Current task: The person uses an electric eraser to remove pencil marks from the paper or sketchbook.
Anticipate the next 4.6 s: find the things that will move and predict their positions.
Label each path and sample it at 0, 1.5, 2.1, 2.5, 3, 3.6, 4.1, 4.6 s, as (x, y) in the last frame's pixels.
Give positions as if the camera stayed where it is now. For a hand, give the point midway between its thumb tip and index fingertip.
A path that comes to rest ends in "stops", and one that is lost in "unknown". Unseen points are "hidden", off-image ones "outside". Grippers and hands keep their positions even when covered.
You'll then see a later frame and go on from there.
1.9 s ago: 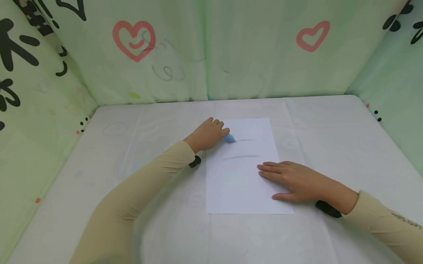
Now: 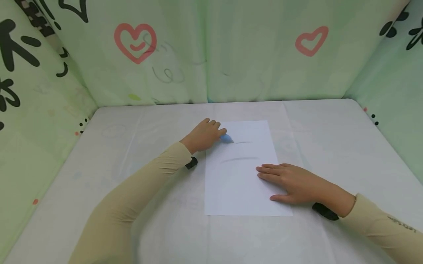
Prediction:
light blue electric eraser: (225, 138) (230, 139) (230, 140) (235, 139) (229, 138) stops
left hand: (225, 136) (230, 137) (230, 137) (235, 137) (230, 137) stops

